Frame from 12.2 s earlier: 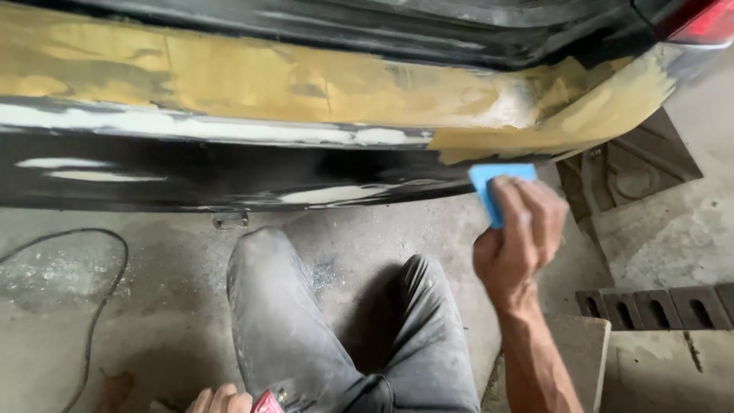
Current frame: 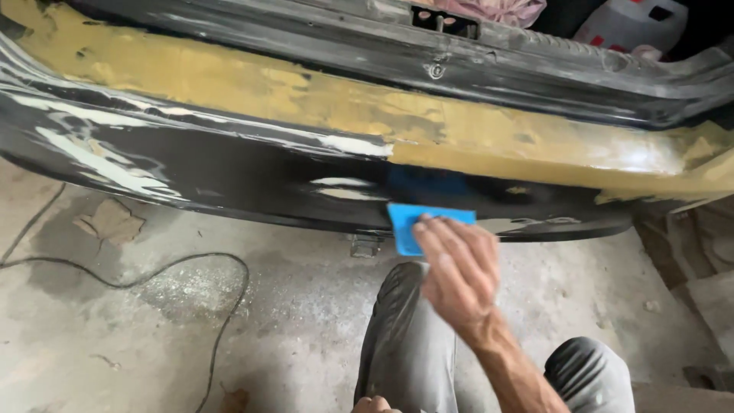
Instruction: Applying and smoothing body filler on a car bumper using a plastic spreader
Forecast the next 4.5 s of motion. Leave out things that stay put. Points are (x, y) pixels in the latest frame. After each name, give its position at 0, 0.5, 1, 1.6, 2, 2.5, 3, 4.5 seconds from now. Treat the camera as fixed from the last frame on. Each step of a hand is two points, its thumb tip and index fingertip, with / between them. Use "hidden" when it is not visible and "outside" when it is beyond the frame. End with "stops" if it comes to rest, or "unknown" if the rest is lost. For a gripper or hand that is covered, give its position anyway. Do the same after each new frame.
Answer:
blue plastic spreader: (427, 227) (436, 271) (449, 314) (426, 365) (422, 368) (407, 392) (397, 399) (554, 275)
red tube of body filler: hidden outside (374, 374) (346, 403) (355, 399) (359, 408) (357, 409) (532, 77)
right hand: (437, 254)/(414, 228) (451, 287)/(446, 267) (459, 319)/(453, 309) (429, 370)/(432, 368) (428, 376)/(427, 364) (417, 405)/(406, 389) (409, 412)/(396, 395) (564, 278)/(553, 272)

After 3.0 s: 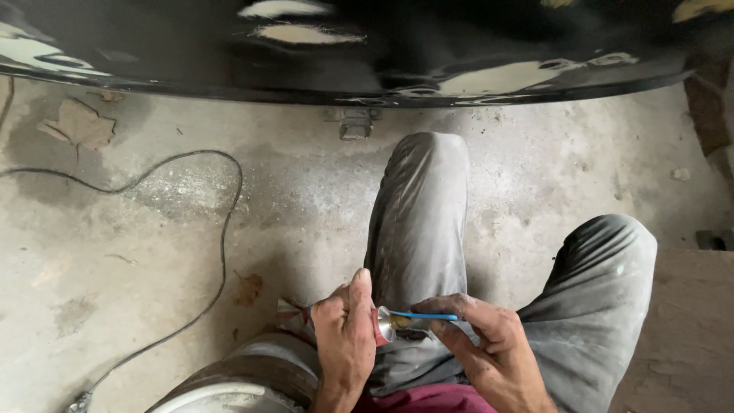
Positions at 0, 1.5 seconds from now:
blue plastic spreader: (422, 317) (623, 172)
red tube of body filler: (380, 326) outside
left hand: (361, 280)/(366, 321) outside
right hand: (435, 329)/(422, 314) (638, 174)/(621, 168)

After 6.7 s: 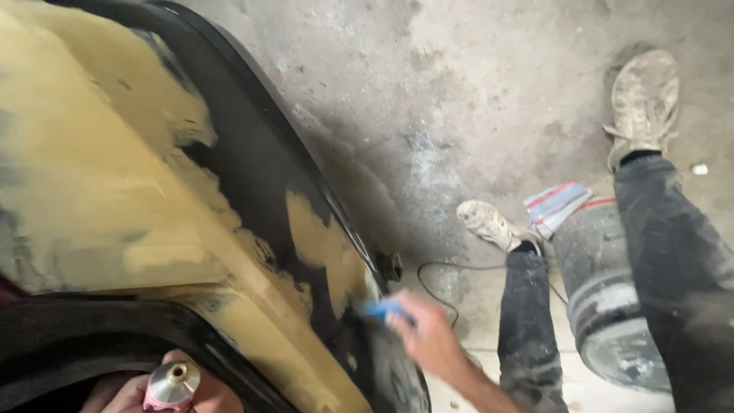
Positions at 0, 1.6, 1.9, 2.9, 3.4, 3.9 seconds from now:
blue plastic spreader: (384, 310) (581, 179) (672, 166) outside outside outside
red tube of body filler: (171, 391) (484, 303) (646, 205) outside outside outside
gray bucket: (614, 298) (614, 298) (669, 252) outside stops
left hand: (186, 406)/(161, 386) (546, 152)/(527, 127) (650, 218)/(636, 219) outside outside outside
right hand: (388, 313)/(376, 302) (584, 174)/(576, 147) (687, 163)/(659, 146) outside/(713, 396) outside outside

